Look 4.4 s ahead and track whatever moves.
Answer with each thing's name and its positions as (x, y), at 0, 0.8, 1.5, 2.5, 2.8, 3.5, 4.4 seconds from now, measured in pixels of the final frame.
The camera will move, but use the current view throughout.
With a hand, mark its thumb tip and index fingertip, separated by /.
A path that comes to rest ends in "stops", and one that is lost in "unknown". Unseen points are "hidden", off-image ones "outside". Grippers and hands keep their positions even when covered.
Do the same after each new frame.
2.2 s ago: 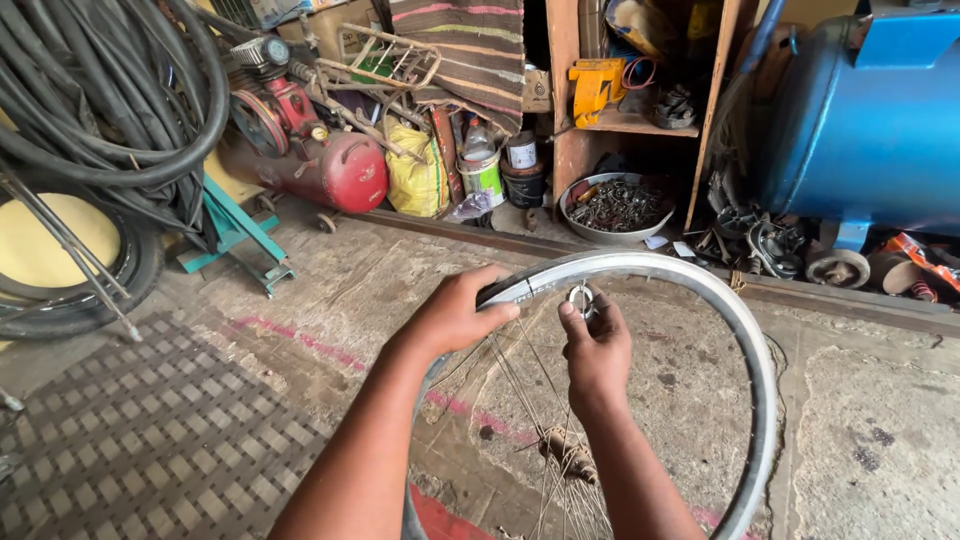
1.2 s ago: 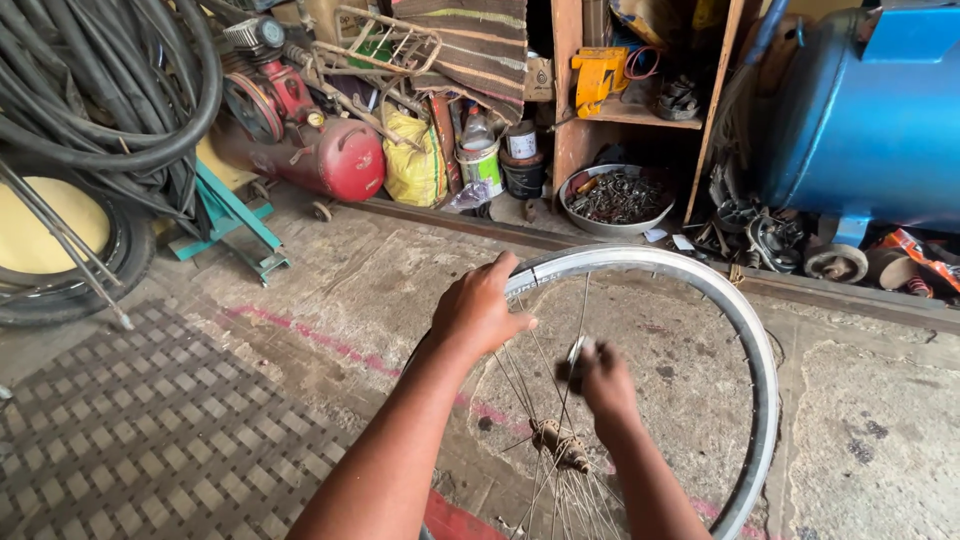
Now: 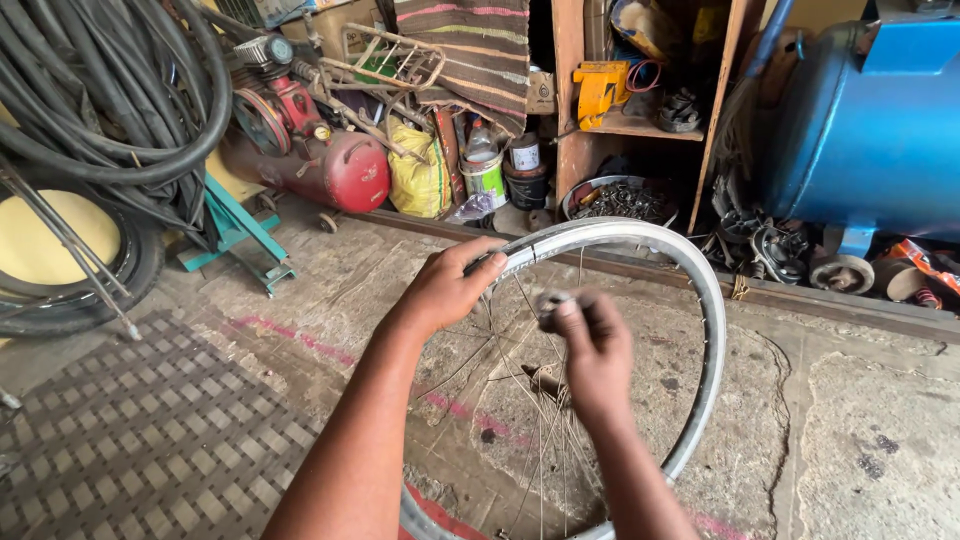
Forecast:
silver bicycle wheel with loose spokes: (552, 387) (556, 389) (571, 392) (569, 383) (575, 388) (574, 377) (575, 386)
round metal spoke wrench: (552, 309) (549, 348) (568, 329) (584, 273) (614, 279) (603, 279) (566, 283)
left hand: (503, 261)/(503, 246) (509, 249)/(528, 235) (513, 267)/(537, 242) (285, 68)/(264, 42) (560, 239)/(548, 230) (541, 269)/(539, 224) (539, 271)/(547, 245)
right hand: (568, 303)/(561, 301) (539, 354)/(539, 353) (565, 333)/(565, 329) (579, 254)/(564, 241) (601, 270)/(585, 241) (606, 286)/(591, 279) (554, 303)/(563, 294)

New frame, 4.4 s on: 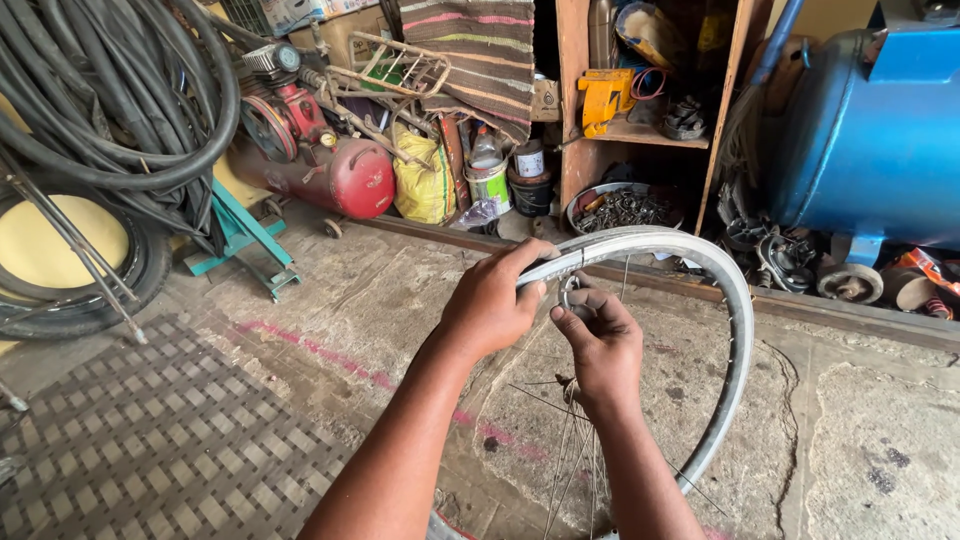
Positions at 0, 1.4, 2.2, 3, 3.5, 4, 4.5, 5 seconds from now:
silver bicycle wheel with loose spokes: (578, 397) (580, 414) (591, 412) (591, 386) (609, 396) (666, 398) (626, 397) (610, 402)
round metal spoke wrench: (570, 293) (576, 296) (601, 293) (627, 267) (618, 272) (641, 279) stops
left hand: (542, 280)/(550, 254) (556, 285)/(567, 257) (573, 375)/(567, 344) (681, 432)/(616, 393) (669, 453)/(625, 419) (663, 459)/(631, 406) (671, 459)/(632, 422) (676, 469)/(635, 433)
right hand: (557, 313)/(566, 303) (587, 291)/(586, 282) (584, 305)/(607, 283) (607, 278)/(626, 264) (637, 263)/(624, 282) (614, 275)/(645, 279) (642, 272)/(641, 273) (654, 271)/(641, 279)

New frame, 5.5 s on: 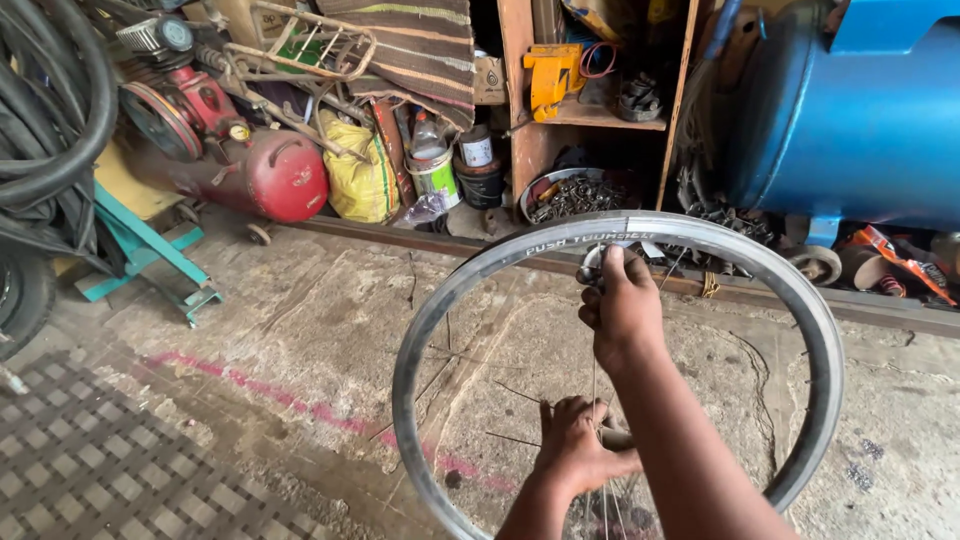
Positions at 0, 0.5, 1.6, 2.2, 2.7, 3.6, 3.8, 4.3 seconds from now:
silver bicycle wheel with loose spokes: (603, 397) (597, 396) (579, 400) (575, 402) (570, 404) (552, 408) (549, 407) (544, 416)
round metal spoke wrench: (595, 266) (589, 264) (567, 272) (571, 275) (574, 278) (572, 283) (567, 274) (530, 280)
left hand: (648, 462)/(603, 429) (636, 464)/(586, 401) (626, 471)/(576, 405) (626, 469)/(577, 403) (624, 468)/(576, 407) (619, 468)/(573, 420) (615, 467)/(565, 403) (619, 472)/(575, 409)
right hand: (616, 246)/(597, 256) (600, 259)/(585, 267) (587, 267)/(562, 272) (563, 286)/(567, 265) (592, 271)/(572, 277) (585, 279)/(570, 274) (592, 275)/(566, 280) (550, 285)/(541, 290)

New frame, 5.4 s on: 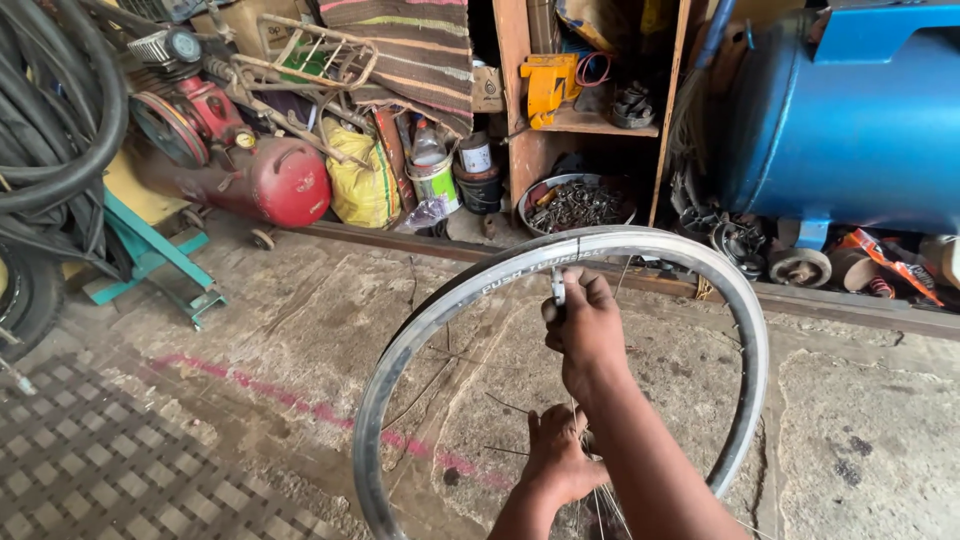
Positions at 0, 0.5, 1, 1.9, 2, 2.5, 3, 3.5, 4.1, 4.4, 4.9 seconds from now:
right hand: (572, 273)/(558, 281) (571, 279)/(560, 275) (584, 277)/(558, 286) (585, 277)/(560, 283) (587, 279)/(555, 286) (573, 283)/(550, 282) (564, 288)/(552, 284) (571, 279)/(552, 290) (551, 295)/(549, 286) (542, 297)/(553, 304) (549, 292)/(557, 299)

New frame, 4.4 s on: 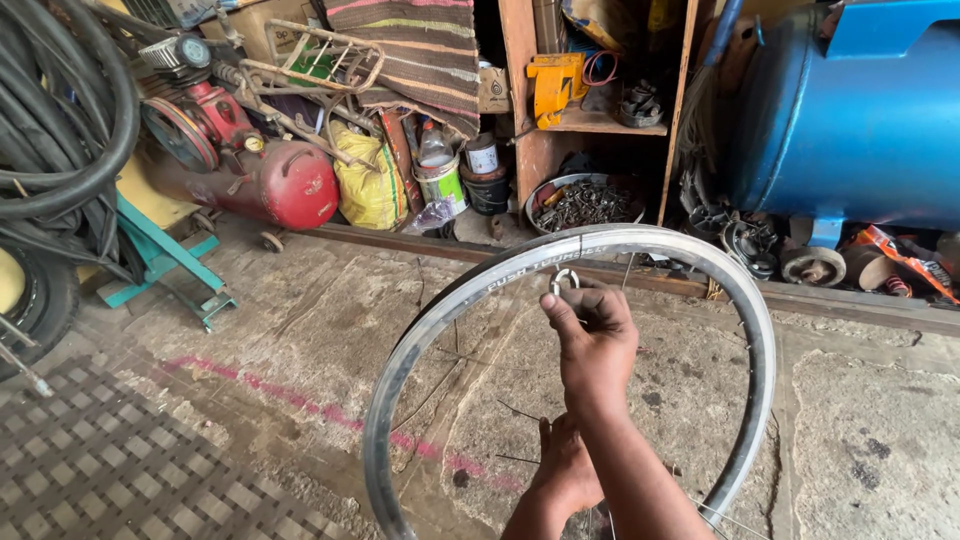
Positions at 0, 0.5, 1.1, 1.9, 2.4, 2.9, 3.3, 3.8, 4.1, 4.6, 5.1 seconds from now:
round metal spoke wrench: (564, 283) (564, 282) (565, 288) (564, 282) (569, 290) (571, 290) (570, 291) (568, 287) (614, 276) (621, 272) (612, 271)
left hand: (633, 464)/(597, 408) (642, 466)/(595, 408) (649, 477)/(596, 414) (646, 481)/(602, 423) (647, 483)/(604, 421) (644, 480)/(600, 412) (644, 481)/(604, 422) (640, 479)/(597, 428) (633, 472)/(586, 440) (632, 483)/(589, 447) (637, 484)/(595, 447)
right hand: (548, 301)/(559, 307) (555, 296)/(564, 302) (584, 278)/(560, 289) (570, 288)/(562, 281) (595, 281)/(574, 293) (564, 298)/(569, 285) (586, 281)/(567, 286) (585, 287)/(560, 287) (596, 291)/(599, 289) (609, 277)/(616, 279) (593, 280)/(609, 281)

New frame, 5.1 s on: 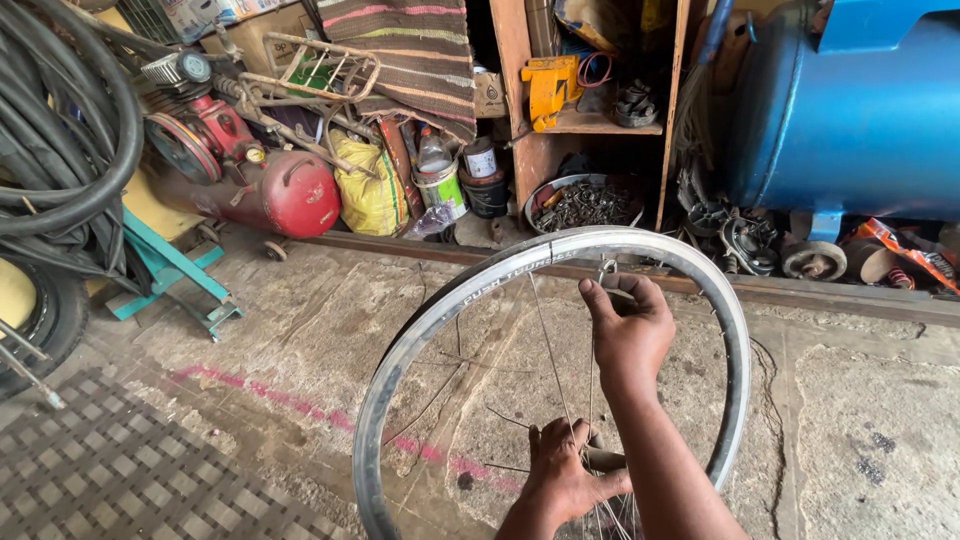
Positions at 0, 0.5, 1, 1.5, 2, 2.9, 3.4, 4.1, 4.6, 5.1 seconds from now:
silver bicycle wheel with loose spokes: (555, 414) (554, 418) (568, 417) (577, 418) (596, 421) (619, 420) (597, 425) (616, 426) stops
round metal spoke wrench: (607, 274) (604, 276) (614, 280) (608, 286) (596, 292) (605, 290) (588, 294) stops
left hand: (639, 487)/(597, 451) (639, 491)/(596, 455) (638, 489)/(594, 454) (636, 484)/(590, 444) (633, 485)/(588, 456) (632, 482)/(577, 445) (624, 479)/(567, 427) (628, 482)/(579, 449) (620, 480)/(567, 436) (625, 482)/(578, 449)
right hand: (589, 284)/(605, 285) (590, 283)/(605, 277) (605, 282)/(613, 273) (627, 277)/(607, 288) (607, 288)/(604, 277) (620, 279)/(596, 296) (603, 296)/(588, 299) (609, 292)/(584, 291) (594, 299)/(587, 291) (606, 293)/(575, 289)

